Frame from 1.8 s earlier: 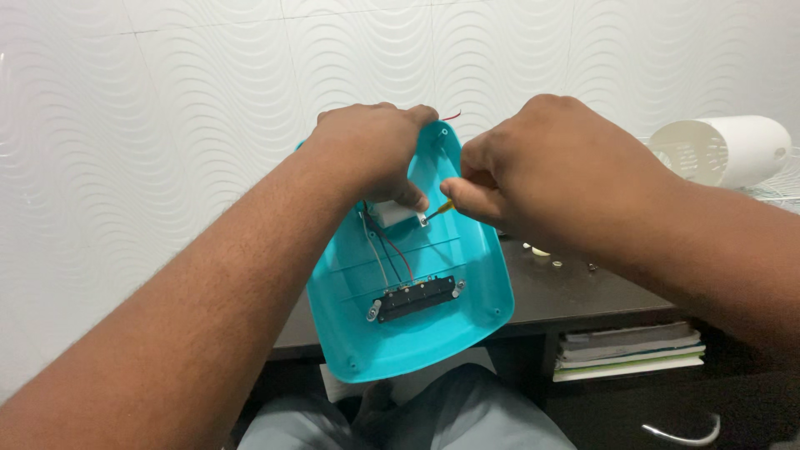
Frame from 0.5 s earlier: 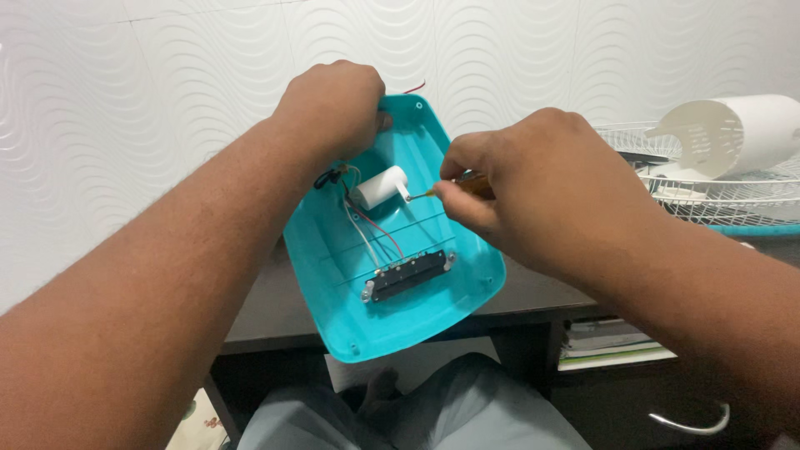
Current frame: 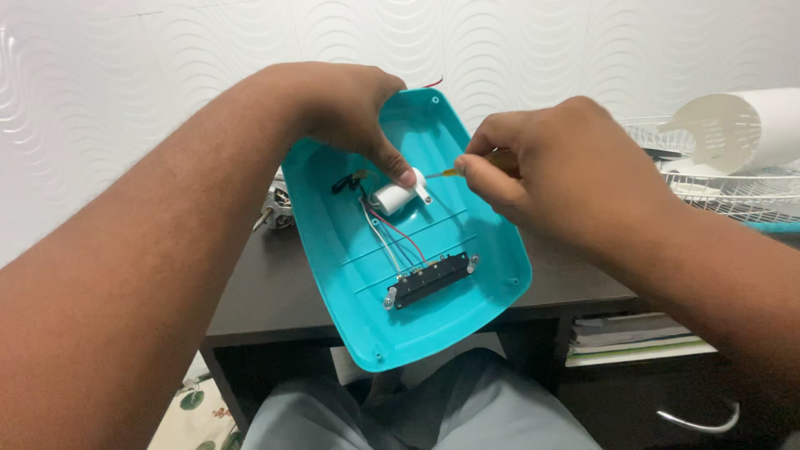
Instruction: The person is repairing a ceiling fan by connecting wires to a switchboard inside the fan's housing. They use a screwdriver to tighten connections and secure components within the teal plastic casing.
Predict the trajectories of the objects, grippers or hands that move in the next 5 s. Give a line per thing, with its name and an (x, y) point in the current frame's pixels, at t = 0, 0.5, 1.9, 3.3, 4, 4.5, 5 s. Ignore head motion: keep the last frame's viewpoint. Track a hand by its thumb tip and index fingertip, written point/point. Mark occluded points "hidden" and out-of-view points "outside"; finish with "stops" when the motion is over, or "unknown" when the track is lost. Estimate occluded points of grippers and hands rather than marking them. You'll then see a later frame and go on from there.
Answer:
yellow-handled screwdriver: (481, 166) (492, 176) (487, 177) (451, 185) (457, 186) (448, 189) (463, 187)
right hand: (466, 171)/(477, 162) (475, 179)/(484, 163) (480, 201)/(480, 169) (456, 190)/(486, 179) (463, 182)/(500, 190) (461, 192)/(483, 188) (463, 199)/(475, 188)

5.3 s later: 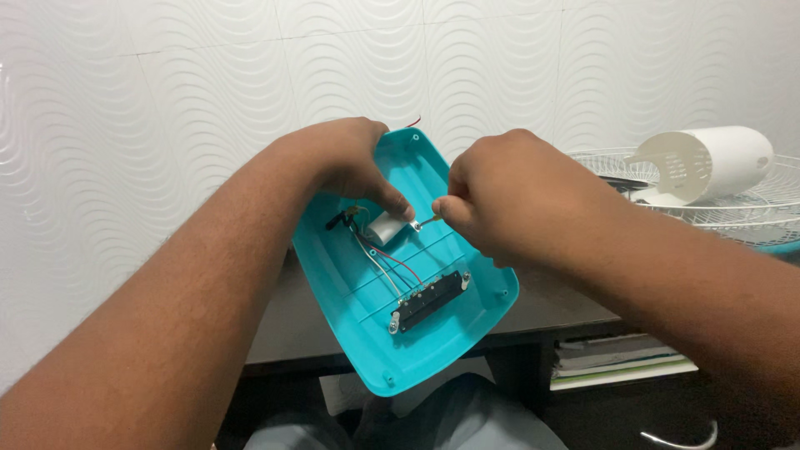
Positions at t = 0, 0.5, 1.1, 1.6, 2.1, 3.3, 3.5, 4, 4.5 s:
teal plastic fan base: (402, 262) (403, 265) (402, 264) (400, 265) (401, 265) (403, 264) (402, 260) (396, 256) (396, 241)
yellow-handled screwdriver: (439, 217) (437, 219) (434, 225) (429, 227) (437, 224) (434, 227) (472, 203) (542, 277) (506, 279)
left hand: (399, 226)/(373, 142) (399, 226)/(372, 139) (399, 227)/(373, 147) (399, 228)/(372, 150) (399, 229)/(372, 151) (401, 229)/(373, 148) (401, 225)/(372, 149) (391, 219)/(360, 152) (377, 211)/(335, 171)
right hand: (444, 214)/(467, 218) (442, 208)/(472, 215) (444, 221)/(478, 227) (444, 222)/(480, 231) (450, 231)/(471, 225) (450, 221)/(484, 253) (496, 189)/(505, 211) (543, 292)/(554, 278) (509, 277)/(521, 263)

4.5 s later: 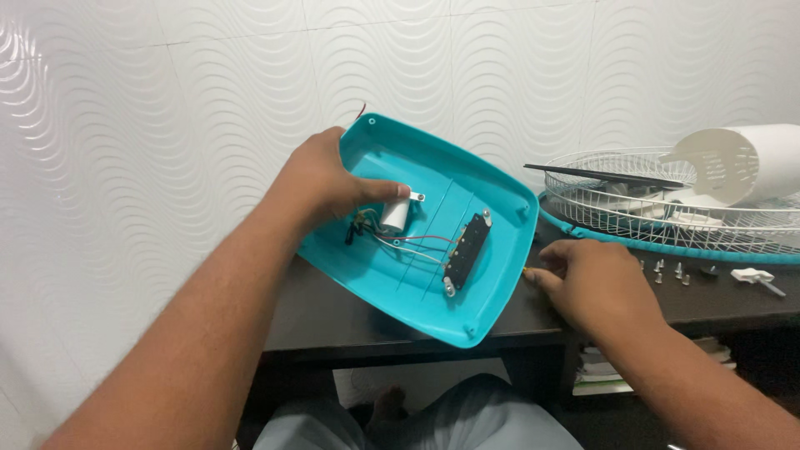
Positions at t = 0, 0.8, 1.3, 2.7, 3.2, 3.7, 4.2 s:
teal plastic fan base: (419, 230) (412, 222) (416, 221) (292, 253) (238, 241) (131, 276) (108, 278)
left hand: (402, 199)/(360, 158) (359, 243)/(313, 230) (384, 269)/(375, 265) (302, 253)/(210, 250) (287, 292)/(200, 246) (139, 365)/(98, 314) (117, 369)/(101, 329)
right hand: (532, 271)/(545, 257) (501, 253)/(519, 219) (479, 230)/(515, 221) (350, 298)/(370, 261) (340, 299)/(330, 276) (363, 242)/(349, 223) (347, 245)/(302, 232)

